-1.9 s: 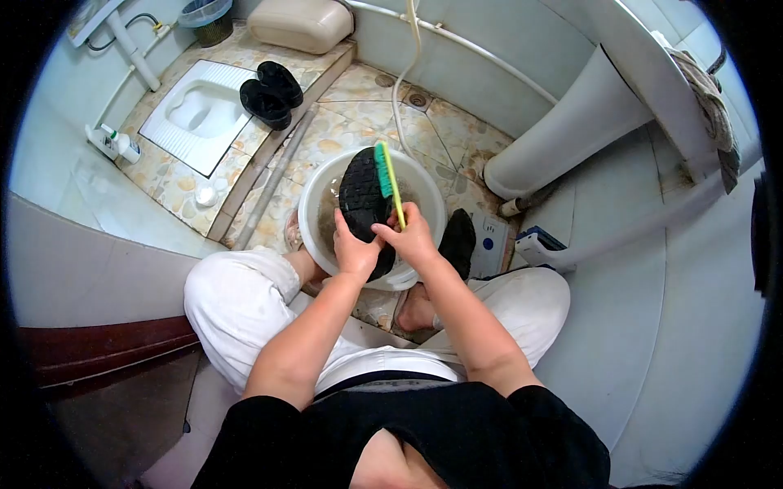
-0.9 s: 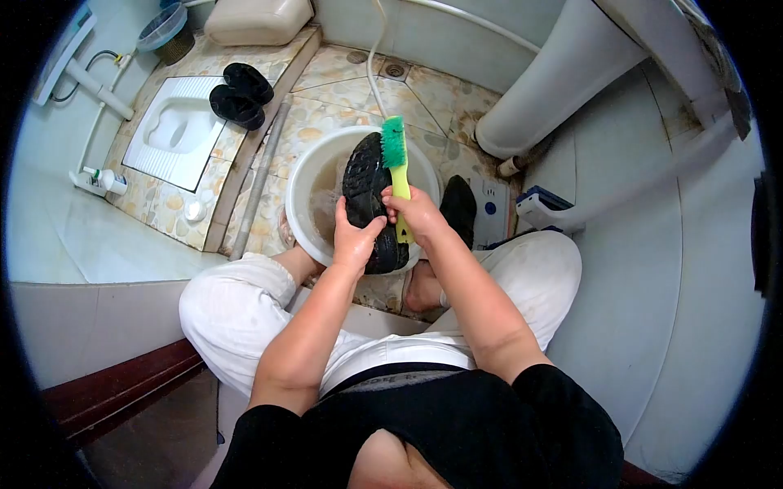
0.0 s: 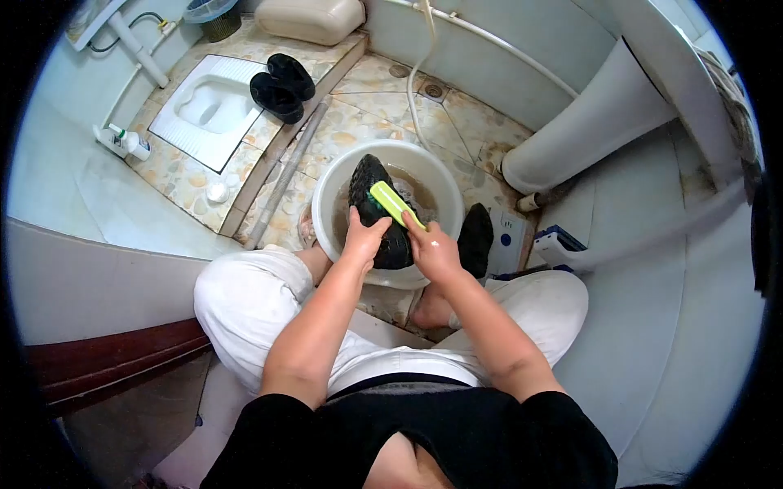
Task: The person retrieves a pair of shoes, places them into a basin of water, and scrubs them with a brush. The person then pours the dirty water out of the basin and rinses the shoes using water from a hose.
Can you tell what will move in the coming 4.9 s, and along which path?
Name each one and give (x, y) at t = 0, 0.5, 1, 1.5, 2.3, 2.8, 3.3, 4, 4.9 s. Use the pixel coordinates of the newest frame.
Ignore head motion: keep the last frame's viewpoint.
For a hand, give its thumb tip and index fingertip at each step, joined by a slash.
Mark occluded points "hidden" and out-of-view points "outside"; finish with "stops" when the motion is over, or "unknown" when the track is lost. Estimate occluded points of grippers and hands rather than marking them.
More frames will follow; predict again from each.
black and green laced sneaker: (377, 210) (316, 186) (331, 213) (319, 208) (346, 215) (352, 215) (354, 217) (346, 216) (392, 173)
yellow-green scrub brush: (399, 209) (448, 248) (450, 244) (449, 196) (463, 127) (380, 79) (380, 77) (481, 110) (457, 239)
white plastic basin: (387, 214) (387, 214) (382, 205) (375, 183) (408, 183) (391, 135) (422, 120) (414, 131) (404, 158)
left hand: (388, 220)/(353, 207) (323, 185)/(292, 198) (312, 207)/(306, 228) (298, 203)/(291, 226) (317, 211)/(315, 232) (319, 212)/(317, 234) (319, 213)/(317, 234) (319, 213)/(321, 225) (333, 217)/(326, 214)
right hand: (413, 239)/(405, 216) (438, 250)/(447, 251) (442, 232)/(436, 236) (438, 183)/(434, 188) (446, 134)/(450, 140) (382, 102)/(395, 99) (389, 99)/(400, 95) (461, 115)/(465, 118) (450, 260)/(475, 233)

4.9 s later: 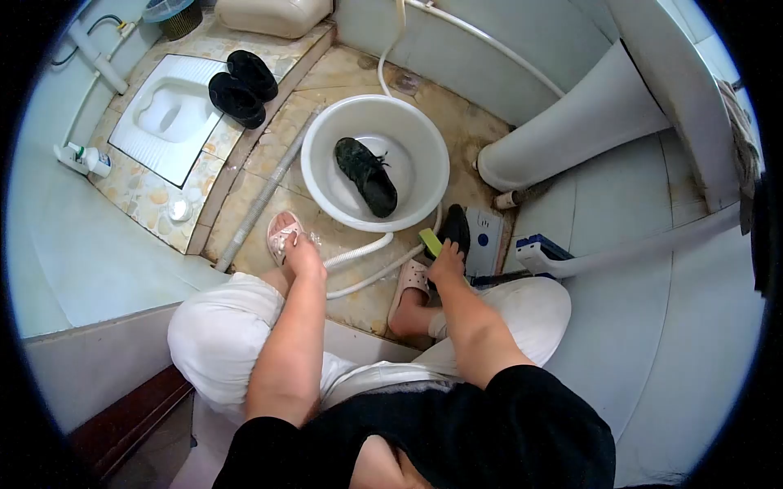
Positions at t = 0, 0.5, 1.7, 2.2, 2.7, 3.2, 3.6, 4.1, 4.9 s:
black sneaker: (455, 232) (455, 241) (392, 161) stops
yellow-green scrub brush: (434, 246) (442, 246) (409, 163) (322, 246) (386, 269) (373, 231) (365, 230) (364, 220) (399, 253)
white water hose: (399, 262) (399, 262) (415, 247) (419, 245) (429, 190) (391, 184) (380, 178) (387, 167) (414, 186)
left hand: (303, 234)/(295, 229) (333, 248)/(329, 240) (368, 227)/(365, 228) (329, 244)/(320, 241) (409, 267)/(410, 257) (388, 225)/(385, 213) (383, 220)/(378, 211) (381, 215)/(376, 204) (413, 258)/(404, 242)
right hand: (427, 268)/(453, 239) (445, 262)/(470, 248) (405, 185)/(420, 174) (366, 246)/(385, 237) (418, 218)/(428, 198) outside outside outside (419, 183)/(410, 193)

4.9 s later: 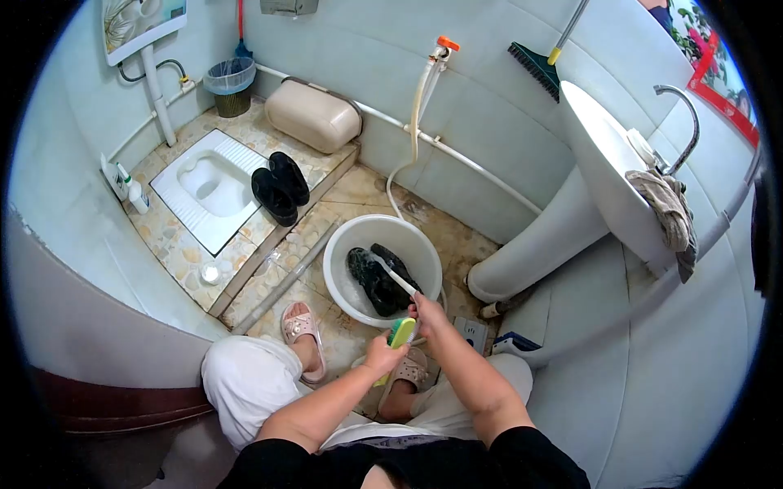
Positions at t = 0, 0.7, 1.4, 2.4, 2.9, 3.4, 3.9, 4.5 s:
yellow-green scrub brush: (396, 341) (360, 343) (353, 367) (310, 296) (253, 260) (256, 258) (247, 268) (213, 305)
white water hose: (412, 293) (436, 298) (395, 329) (355, 285) (339, 289) (338, 287) (338, 288) (321, 302)
left hand: (407, 345)/(401, 334) (364, 327)/(362, 327) (361, 361)/(360, 361) (315, 305)/(303, 302) (254, 268)/(244, 273) (255, 264)/(247, 272) (245, 273)/(235, 279) (208, 307)/(200, 307)
right hand: (416, 291)/(409, 299) (439, 298)/(433, 302) (399, 334)/(400, 325) (356, 290)/(355, 284) (340, 292)/(339, 288) (339, 289)/(338, 284) (340, 291)/(337, 285) (325, 307)/(319, 301)

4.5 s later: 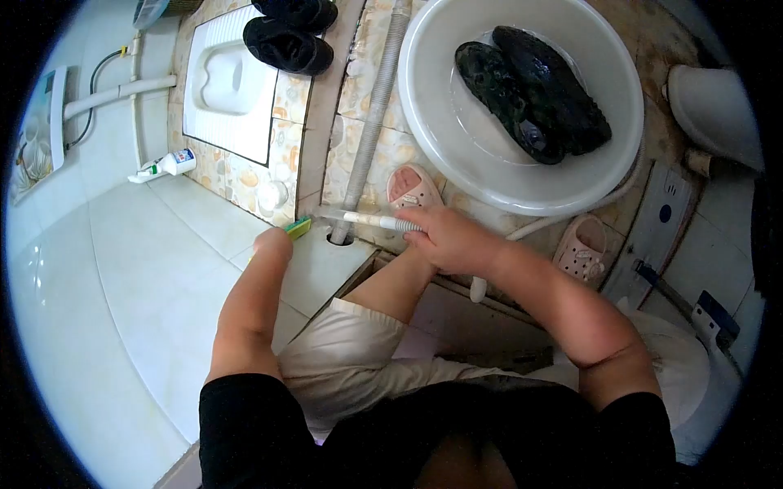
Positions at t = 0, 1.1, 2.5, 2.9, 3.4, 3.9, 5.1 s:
yellow-green scrub brush: (291, 231) (309, 115) (356, 6) (352, 2) (341, 8) (334, 42) outside
white water hose: (404, 225) (420, 178) (489, 26) (491, 22) (469, 29) (474, 25) outside
black slip-on shoe: (297, 11) (297, 11) (297, 11) outside outside stops
left hand: (284, 241)/(279, 243) (305, 127)/(296, 134) (362, 21)/(351, 29) (356, 19)/(347, 30) (347, 23)/(342, 41) (338, 59)/(330, 76) outside
right hand: (412, 236)/(402, 219) (421, 191)/(421, 165) (484, 29)/(484, 16) (490, 27)/(488, 15) (470, 32)/(462, 20) (472, 28)/(470, 12) (500, 6)/outside

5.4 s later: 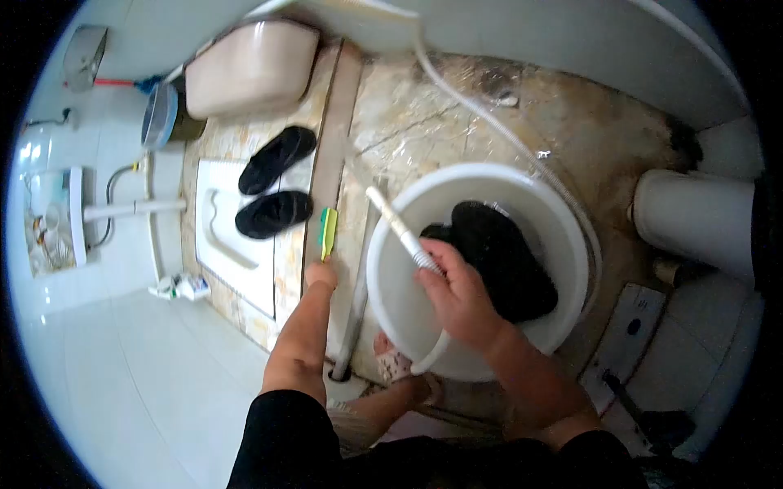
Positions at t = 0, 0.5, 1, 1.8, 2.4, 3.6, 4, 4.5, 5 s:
yellow-green scrub brush: (328, 238) (307, 324) (305, 252) (309, 336) (302, 360) (325, 448) (330, 441) (386, 445) (444, 449)
white water hose: (425, 260) (400, 361) (386, 352) (381, 381) (381, 397) (500, 445) (506, 444) (510, 424) (473, 450)
left hand: (327, 257)/(325, 269) (309, 343)/(306, 348) (301, 276)/(300, 278) (306, 345)/(300, 344) (285, 361)/(282, 355) (338, 456)/(342, 450) (341, 445)/(343, 442) (406, 453)/(404, 449) (456, 461)/(457, 450)
right hand: (426, 273)/(423, 251) (398, 369)/(400, 350) (386, 360)/(392, 347) (382, 387)/(381, 377) (381, 403)/(387, 391) (512, 452)/(512, 440) (511, 453)/(517, 439) (509, 439)/(521, 409) (468, 452)/(470, 440)

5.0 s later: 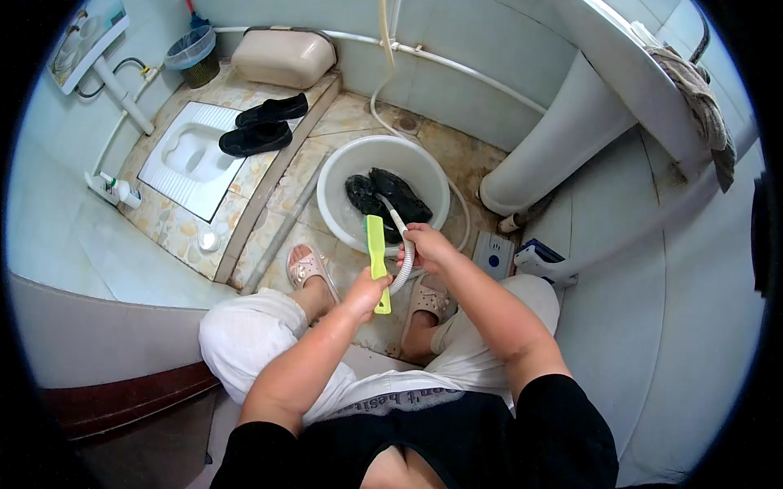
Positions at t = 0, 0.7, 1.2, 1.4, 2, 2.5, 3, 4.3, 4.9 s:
yellow-green scrub brush: (379, 264) (376, 261) (372, 262) (374, 264) (370, 257) (350, 257) (350, 257) (373, 257) (379, 257)
white water hose: (406, 241) (392, 249) (389, 251) (390, 251) (391, 239) (405, 215) (413, 215) (398, 230) (396, 233)
left hand: (391, 277)/(388, 272) (393, 271)/(390, 268) (385, 269)/(384, 267) (387, 271)/(386, 269) (378, 263)/(380, 261) (363, 262)/(361, 262) (362, 263)/(361, 262) (385, 267)/(385, 264) (391, 266)/(389, 261)
right hand: (405, 231)/(402, 231) (394, 239)/(388, 241) (387, 250)/(390, 237) (387, 253)/(390, 240) (388, 245)/(392, 230) (404, 226)/(409, 212) (412, 221)/(414, 209) (395, 236)/(400, 222) (395, 240)/(399, 224)

